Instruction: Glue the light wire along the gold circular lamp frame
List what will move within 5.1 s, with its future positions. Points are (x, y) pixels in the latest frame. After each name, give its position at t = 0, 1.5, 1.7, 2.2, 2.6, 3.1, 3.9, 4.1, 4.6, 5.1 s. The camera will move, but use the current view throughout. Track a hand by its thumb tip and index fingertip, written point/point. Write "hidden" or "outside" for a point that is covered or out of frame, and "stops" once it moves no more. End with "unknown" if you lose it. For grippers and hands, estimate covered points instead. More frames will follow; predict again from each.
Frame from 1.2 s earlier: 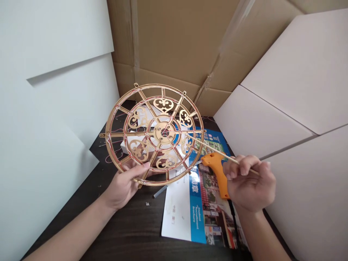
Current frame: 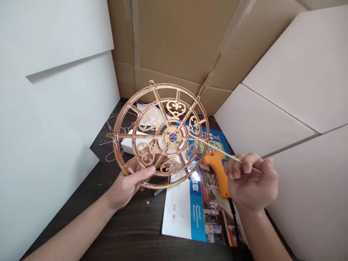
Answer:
thin wooden stick: (227, 155) (229, 154) (229, 153) (229, 155) (221, 153) (222, 156) (228, 158) (228, 156) (237, 146) (225, 155)
right hand: (270, 157)/(246, 175) (268, 164)/(239, 176) (266, 164)/(244, 173) (264, 166)/(252, 178) (248, 168)/(237, 176) (251, 169)/(237, 178) (268, 171)/(250, 184) (269, 169)/(251, 182) (280, 159)/(264, 173) (264, 164)/(245, 177)

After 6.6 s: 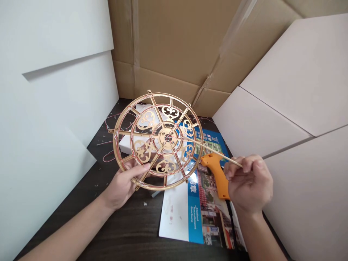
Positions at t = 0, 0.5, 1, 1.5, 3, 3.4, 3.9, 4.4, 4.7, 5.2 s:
gold circular lamp frame with light wire: (163, 139) (169, 144) (182, 158) (183, 160) (162, 145) (161, 146) (162, 146) stops
thin wooden stick: (219, 154) (227, 149) (219, 146) (211, 151) (242, 167) (239, 164) (243, 160) (233, 167) (239, 171) (246, 172)
left hand: (155, 162)/(156, 144) (159, 167)/(163, 153) (163, 180)/(169, 168) (164, 180)/(171, 169) (134, 146)/(145, 139) (130, 155)/(138, 144) stops
right hand: (255, 160)/(244, 173) (230, 168)/(222, 170) (210, 161)/(211, 166) (209, 165)/(211, 174) (263, 178)/(238, 172) (259, 170)/(237, 169) (269, 170)/(254, 169) (279, 165)/(257, 171) (278, 165)/(257, 173) (291, 173)/(264, 179)

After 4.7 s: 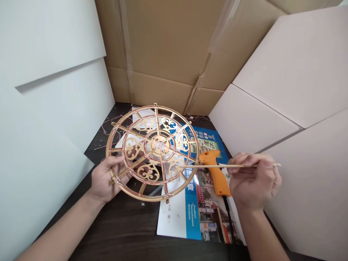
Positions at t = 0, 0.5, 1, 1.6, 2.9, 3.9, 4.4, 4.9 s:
thin wooden stick: (228, 166) (235, 166) (237, 172) (231, 159) hidden hidden (202, 187) (198, 189)
left hand: (124, 157)/(135, 145) (125, 158)/(135, 145) (123, 158)/(131, 146) (127, 157)/(138, 145) (129, 156)/(119, 165) (130, 155)/(119, 170) (129, 156)/(116, 171) (126, 157)/(132, 154)
right hand: (263, 158)/(244, 167) (274, 165)/(251, 173) (272, 174)/(249, 178) (274, 167)/(247, 165) unknown

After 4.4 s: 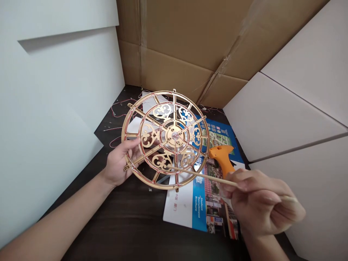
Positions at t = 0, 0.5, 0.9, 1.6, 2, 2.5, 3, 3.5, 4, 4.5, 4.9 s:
thin wooden stick: (226, 183) (223, 185) (219, 194) (220, 176) (219, 179) (218, 187) (218, 184) (218, 180) (220, 182) (222, 181) (214, 164)
left hand: (140, 140)/(128, 154) (137, 141)/(144, 139) (141, 139)/(150, 135) (142, 139)/(140, 148) (142, 138)/(142, 145) (142, 138)/(143, 145) (142, 139)/(128, 154) (145, 140)/(132, 159) (146, 140)/(134, 157) (145, 140)/(136, 158) (146, 141)/(149, 152)
right hand: (256, 192)/(245, 189) (267, 200)/(268, 200) (254, 208)/(229, 201) (259, 177)/(236, 180) (259, 185)/(263, 191) (257, 194)/(248, 197) (257, 191)/(255, 194) (259, 194)/(250, 190) (266, 195)/(253, 195) (265, 191)/(243, 191) (263, 178)/(232, 174)

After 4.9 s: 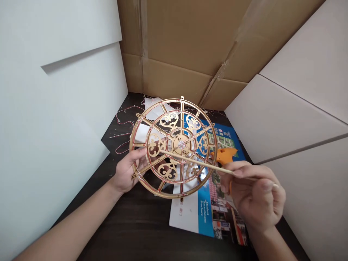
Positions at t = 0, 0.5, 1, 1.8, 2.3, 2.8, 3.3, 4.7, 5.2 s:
gold circular lamp frame with light wire: (178, 146) (182, 152) (187, 156) (186, 156) (186, 157) (186, 158) (188, 161) stops
thin wooden stick: (216, 168) (208, 164) (224, 160) (225, 149) (227, 156) (222, 163) (200, 170) stops
left hand: (150, 148)/(154, 158) (153, 156)/(161, 165) (155, 156)/(171, 160) (154, 157)/(170, 160) (155, 157)/(171, 163) (156, 157)/(168, 165) (158, 160)/(170, 167) (159, 161)/(174, 165) (159, 160)/(174, 165)
right hand: (265, 181)/(234, 178) (248, 184)/(222, 174) (274, 182)/(242, 175) (282, 164)/(262, 164) (272, 173)/(246, 169) (270, 187)/(242, 181) (233, 192)/(212, 183) (240, 190)/(219, 181) (237, 189)/(215, 181)

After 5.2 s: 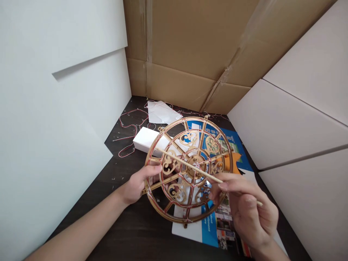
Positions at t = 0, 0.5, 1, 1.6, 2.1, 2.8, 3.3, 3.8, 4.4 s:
thin wooden stick: (208, 175) (206, 176) (207, 175) (207, 176) (209, 181) (211, 181) (210, 180) (209, 185) (206, 181)
right hand: (244, 199)/(221, 189) (242, 198)/(220, 191) (243, 197)/(221, 188) (243, 198)/(220, 189) (243, 205)/(220, 196) (245, 206)/(220, 197) (243, 203)/(221, 196) (246, 205)/(220, 198) (246, 199)/(218, 194)

